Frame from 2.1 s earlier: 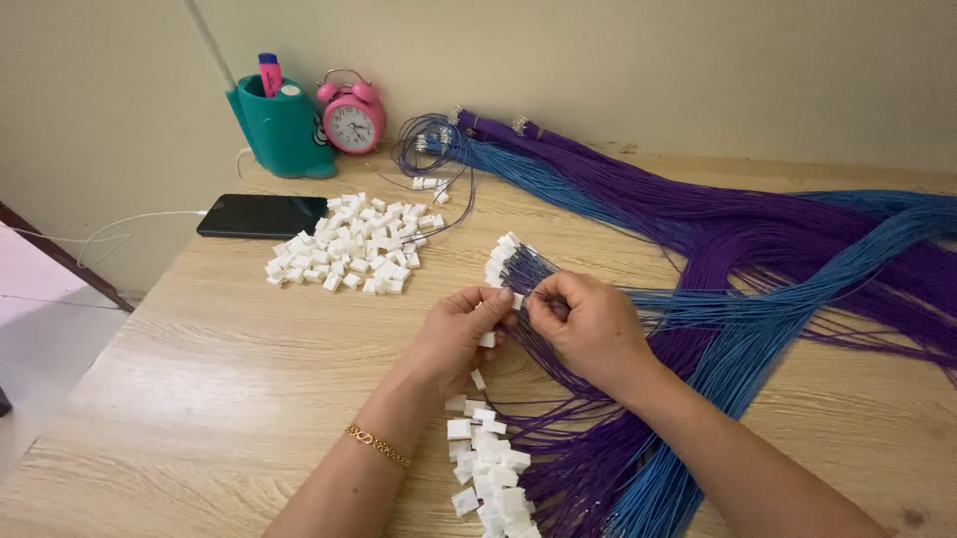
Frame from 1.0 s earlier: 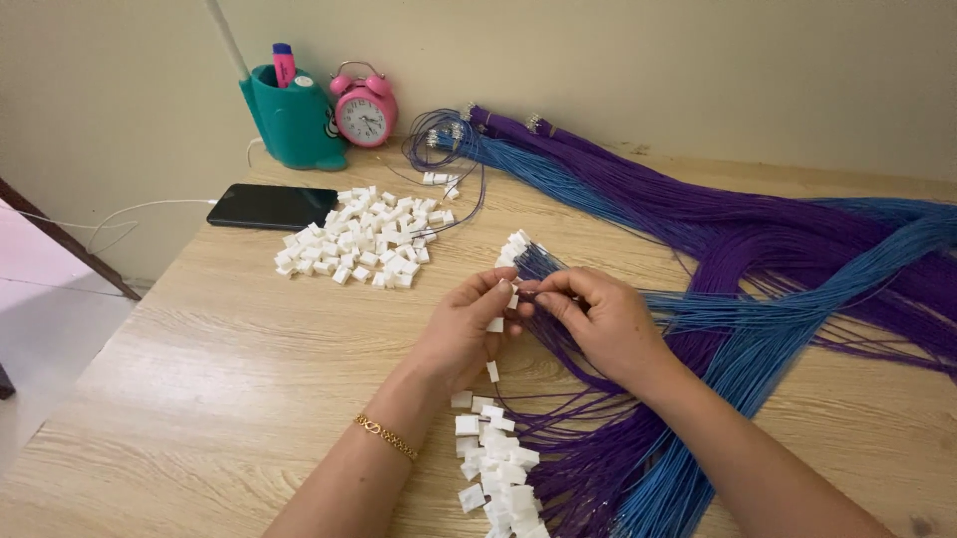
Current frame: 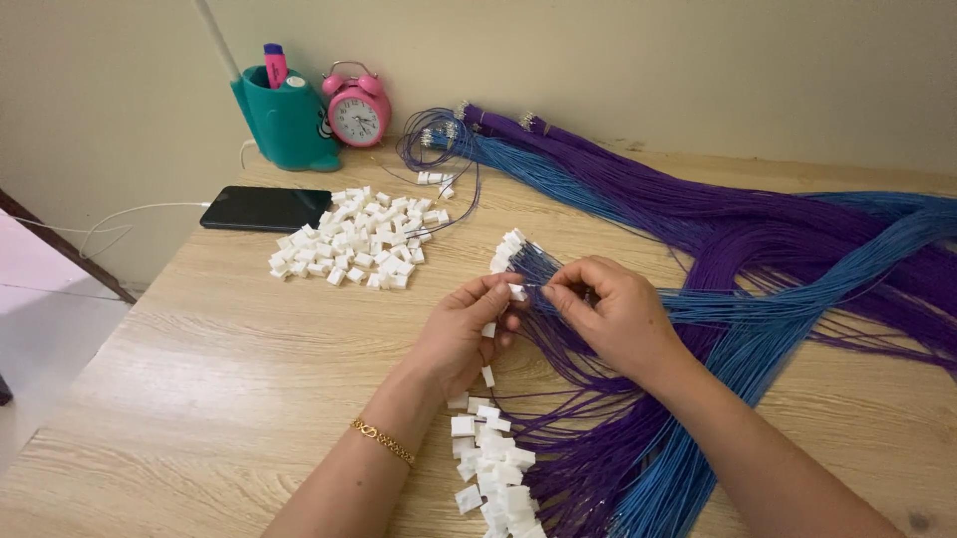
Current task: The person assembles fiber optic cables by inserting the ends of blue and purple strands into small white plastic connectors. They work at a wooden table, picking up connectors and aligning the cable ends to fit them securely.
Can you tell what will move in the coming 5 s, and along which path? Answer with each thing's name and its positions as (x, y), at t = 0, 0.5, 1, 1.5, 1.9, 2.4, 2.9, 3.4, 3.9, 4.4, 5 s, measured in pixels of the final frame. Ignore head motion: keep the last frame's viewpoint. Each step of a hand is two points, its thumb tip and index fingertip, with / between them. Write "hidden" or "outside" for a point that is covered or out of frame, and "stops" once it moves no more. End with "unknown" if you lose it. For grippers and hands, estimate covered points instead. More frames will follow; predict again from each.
white plastic connector: (489, 329) (487, 327) (486, 329) (489, 332) hidden hidden hidden hidden (503, 295) (512, 298) (510, 301)
left hand: (508, 286)/(521, 279) (511, 298)/(519, 278) (511, 300)/(517, 274) (514, 303)/(520, 278) (516, 305)/(520, 284) (517, 305)/(519, 285) (519, 307)/(520, 288) (522, 309)/(523, 290) (510, 295)/(515, 274) (515, 303)/(521, 281) (512, 305)/(519, 285)
right hand: (554, 288)/(551, 288) (553, 291)/(560, 300) (553, 294)/(561, 300) (552, 295)/(560, 300) (550, 297)/(558, 303) (553, 298)/(558, 305) (550, 299)/(555, 304) (544, 300)/(547, 304) (565, 281)/(557, 268) (629, 470)/(639, 461) (664, 439)/(677, 425)

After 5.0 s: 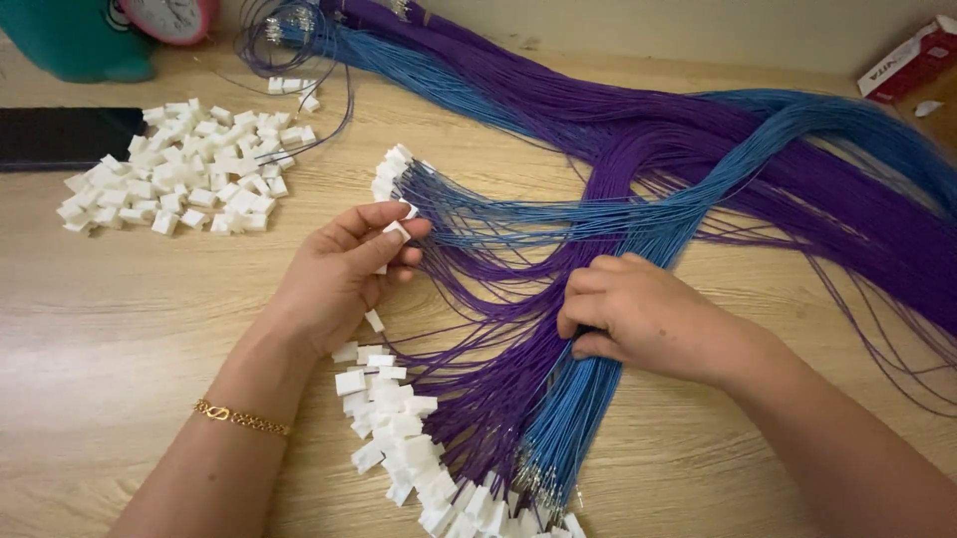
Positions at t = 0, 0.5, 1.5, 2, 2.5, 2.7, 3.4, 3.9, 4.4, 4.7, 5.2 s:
single blue wire: hidden (591, 315) (430, 221) (423, 221) (433, 225) stops
right hand: (569, 356)/(580, 340) (600, 313)/(598, 313) (440, 229)/(433, 230) (430, 226)/(426, 225) (443, 230)/(442, 224) (444, 238)/(445, 235) (443, 226)/(445, 228) (446, 232)/(455, 234) stops

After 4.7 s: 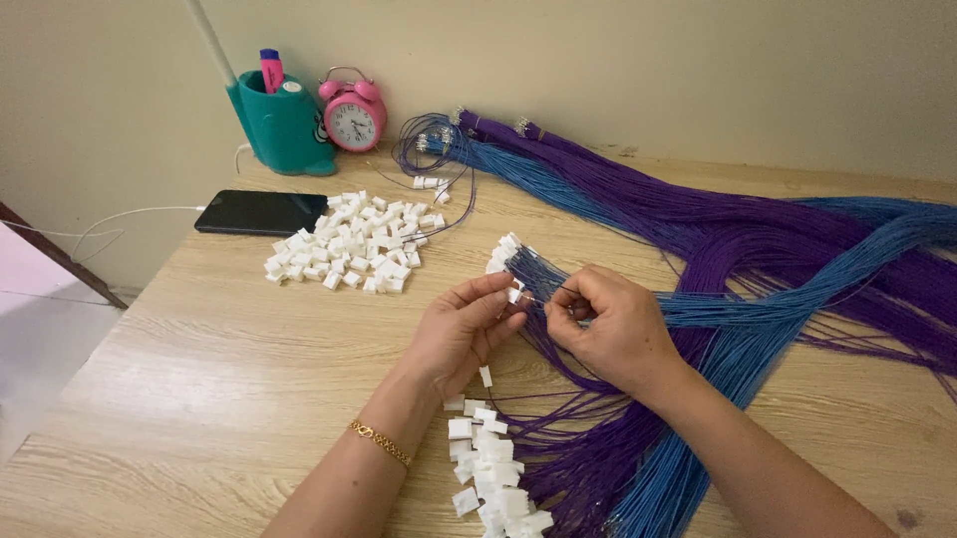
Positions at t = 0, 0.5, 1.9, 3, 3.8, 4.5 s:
single blue wire: (543, 302) (543, 300) (541, 298) (552, 276) (535, 295) (540, 301)
right hand: (553, 306)/(561, 311) (553, 303)/(562, 308) (548, 303)/(554, 304) (562, 276)/(552, 270) (544, 295)/(536, 293) (548, 304)/(549, 310)

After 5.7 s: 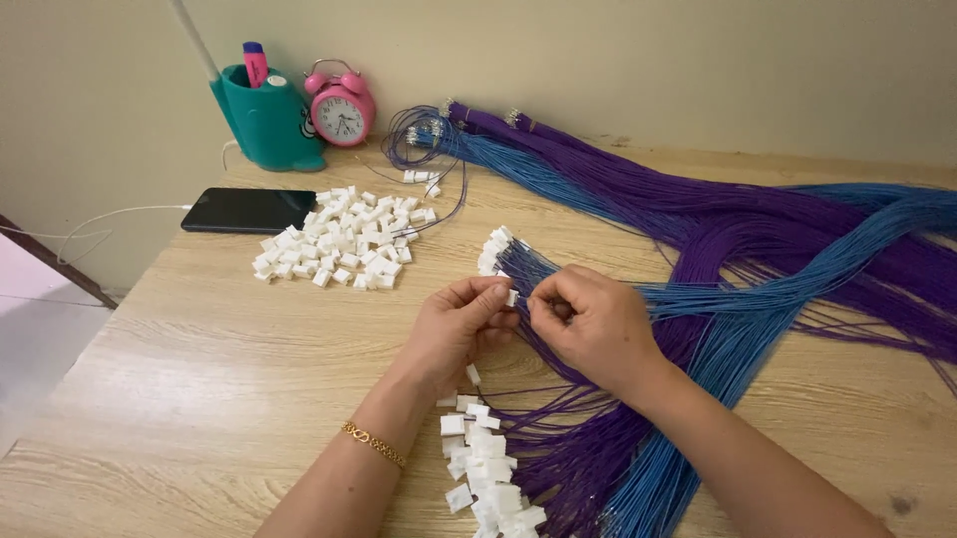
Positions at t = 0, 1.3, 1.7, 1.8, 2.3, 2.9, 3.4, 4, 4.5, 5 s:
white plastic connector: (511, 297) (513, 296) (512, 297) (512, 297) (511, 299) (511, 295) (516, 299) (503, 282) stops
left hand: (504, 288)/(510, 289) (502, 287)/(510, 285) (503, 287)/(509, 286) (504, 288)/(509, 287) (504, 289)/(508, 289) (500, 287)/(508, 286) (508, 290)/(512, 289) (493, 280)/(493, 277) (485, 280)/(489, 269) (489, 281)/(498, 279)
right hand: (535, 299)/(535, 306) (537, 298)/(541, 301) (535, 297)/(539, 303) (533, 299)/(537, 304) (533, 295)/(538, 304) (535, 297)/(539, 302) (536, 295)/(539, 301) (527, 317)/(513, 315) (530, 401)/(543, 397) (529, 415)/(541, 411)

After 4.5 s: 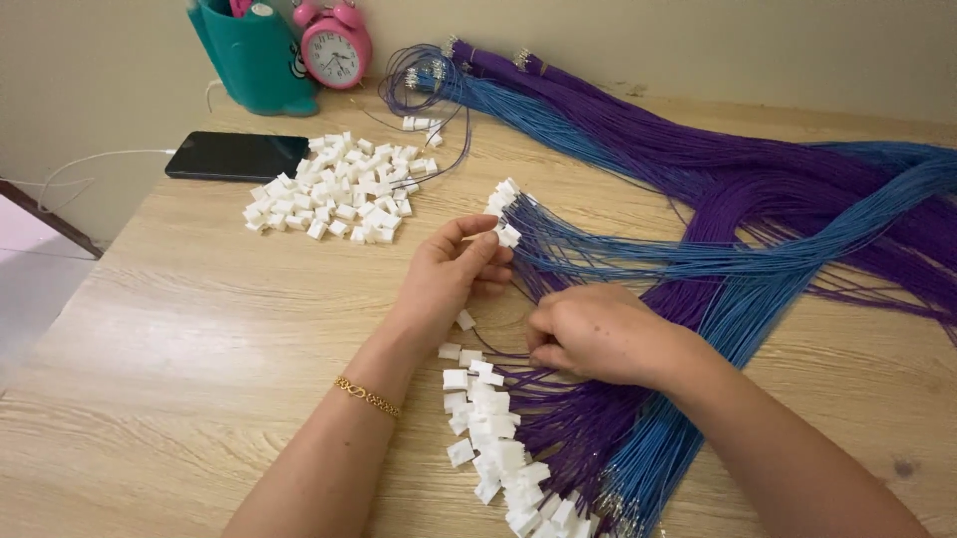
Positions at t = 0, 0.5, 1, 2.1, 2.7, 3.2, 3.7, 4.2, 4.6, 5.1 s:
white plastic connector: hidden hidden (478, 258) (499, 252) (497, 252) (504, 261) (503, 242) (508, 236) (503, 247) (506, 247)
small bunch of blue wires: hidden hidden hidden (656, 427) (699, 337) (618, 262) (546, 230) stops
left hand: (491, 235)/(495, 224) (495, 235)/(504, 234) (472, 224)/(509, 231) (499, 259)/(502, 246) (501, 258)/(499, 249) (501, 256)/(508, 249) (507, 254)/(511, 234) (506, 246)/(507, 239) stops
right hand: (535, 360)/(548, 356) (534, 374)/(546, 370) (550, 297)/(554, 302) (657, 433)/(651, 417) (691, 350)/(670, 349) (615, 273)/(612, 287) (535, 251)/(539, 254) (539, 246)/(543, 247) stops

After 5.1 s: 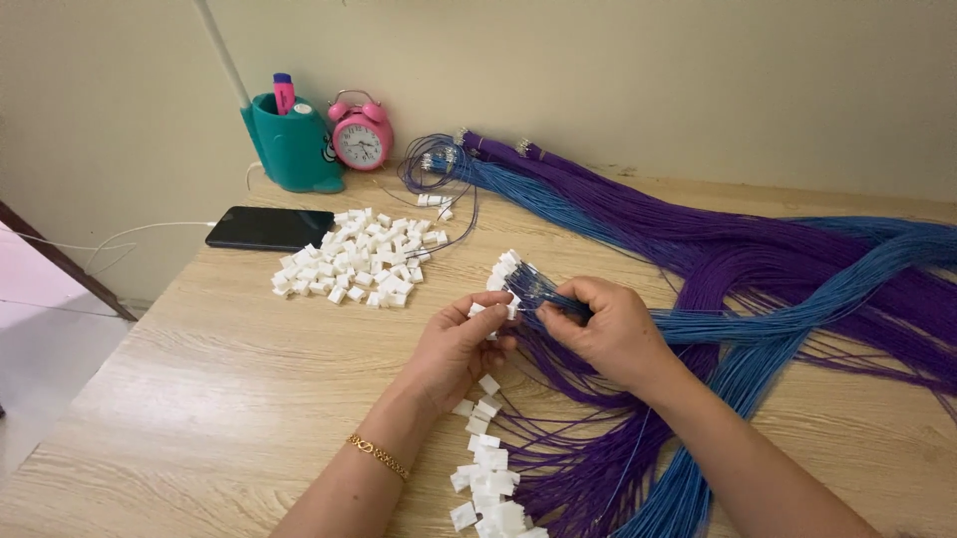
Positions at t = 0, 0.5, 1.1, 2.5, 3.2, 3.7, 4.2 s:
white plastic connector: (477, 309) (479, 311) (481, 312) (486, 312) (485, 336) (495, 338) hidden
left hand: (506, 309)/(510, 299) (510, 316)/(511, 305) (514, 322)/(513, 310) (521, 314)/(521, 310) (493, 293)/(516, 292) (504, 294)/(521, 294) (505, 296)/(513, 294)
right hand: (543, 311)/(546, 308) (541, 316)/(544, 311) (540, 311)/(544, 310) (533, 321)/(529, 324) (542, 306)/(544, 306) (545, 305)/(545, 302) (545, 314)/(549, 313)

